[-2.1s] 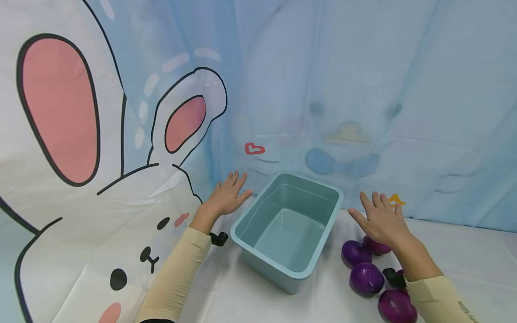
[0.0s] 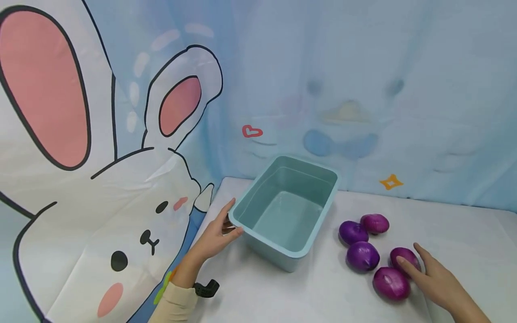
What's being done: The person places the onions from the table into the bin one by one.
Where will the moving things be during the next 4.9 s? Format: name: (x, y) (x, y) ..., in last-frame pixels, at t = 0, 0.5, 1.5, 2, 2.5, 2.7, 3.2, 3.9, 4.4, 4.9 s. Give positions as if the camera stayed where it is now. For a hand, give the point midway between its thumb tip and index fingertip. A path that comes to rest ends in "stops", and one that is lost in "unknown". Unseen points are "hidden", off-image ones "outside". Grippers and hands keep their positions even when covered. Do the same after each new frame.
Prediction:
small magenta onion: (405, 261) (404, 260) (404, 259) (415, 254) (421, 234) (413, 223) (364, 186) (283, 178) (258, 191) (256, 218)
right hand: (419, 247) (415, 251) (410, 258) (424, 251) (430, 231) (417, 218) (371, 184) (295, 178) (269, 193) (268, 217)

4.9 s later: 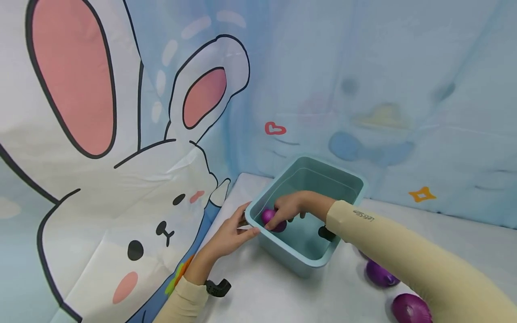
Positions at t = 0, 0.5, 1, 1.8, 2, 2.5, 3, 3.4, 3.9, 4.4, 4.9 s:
small magenta onion: (273, 220) (270, 228) (275, 233) (284, 241) stops
right hand: (285, 220) (283, 228) (280, 231) (279, 217) (283, 210) (310, 187) (394, 193) (462, 219) (487, 250) (428, 294) (416, 311)

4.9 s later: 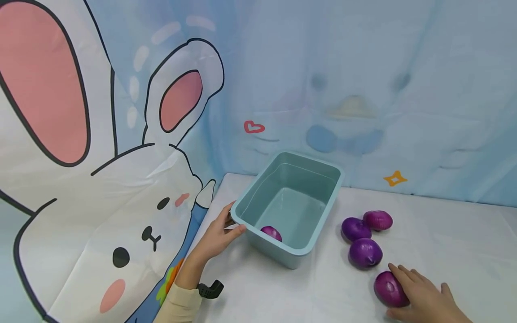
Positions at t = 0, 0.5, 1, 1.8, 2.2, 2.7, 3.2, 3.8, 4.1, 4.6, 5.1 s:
large magenta onion: (392, 289) (392, 287) (392, 287) (417, 255) (429, 230) (407, 199) (357, 151) (270, 154) (262, 188) (264, 202) (261, 213)
right hand: (397, 286) (400, 286) (402, 289) (422, 251) (425, 225) (410, 193) (361, 151) (282, 159) (274, 190) (279, 205) (277, 216)

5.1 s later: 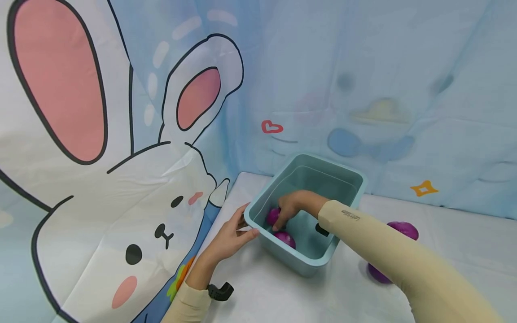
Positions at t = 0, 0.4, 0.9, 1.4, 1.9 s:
large magenta onion: (275, 217) (273, 221) (275, 229) stops
right hand: (292, 221) (289, 226) (287, 223) (284, 206) (299, 179)

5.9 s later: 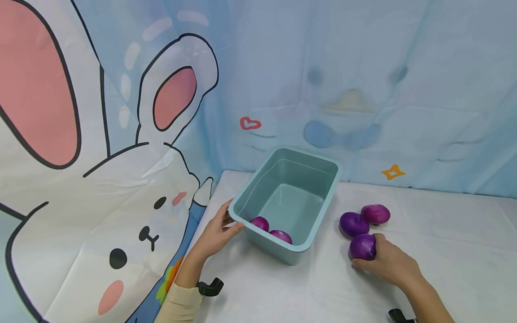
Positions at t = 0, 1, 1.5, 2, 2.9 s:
round purple onion: (363, 248) (405, 225) (392, 189) (339, 150) (266, 172)
right hand: (375, 248) (404, 221) (393, 184) (345, 154) (278, 177)

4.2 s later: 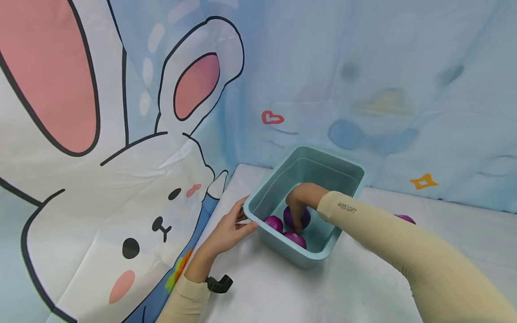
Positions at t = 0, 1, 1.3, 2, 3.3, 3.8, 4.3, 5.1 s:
right hand: (310, 222) (303, 200) (307, 195) (328, 162) (430, 192) (418, 206) (412, 219) (412, 222)

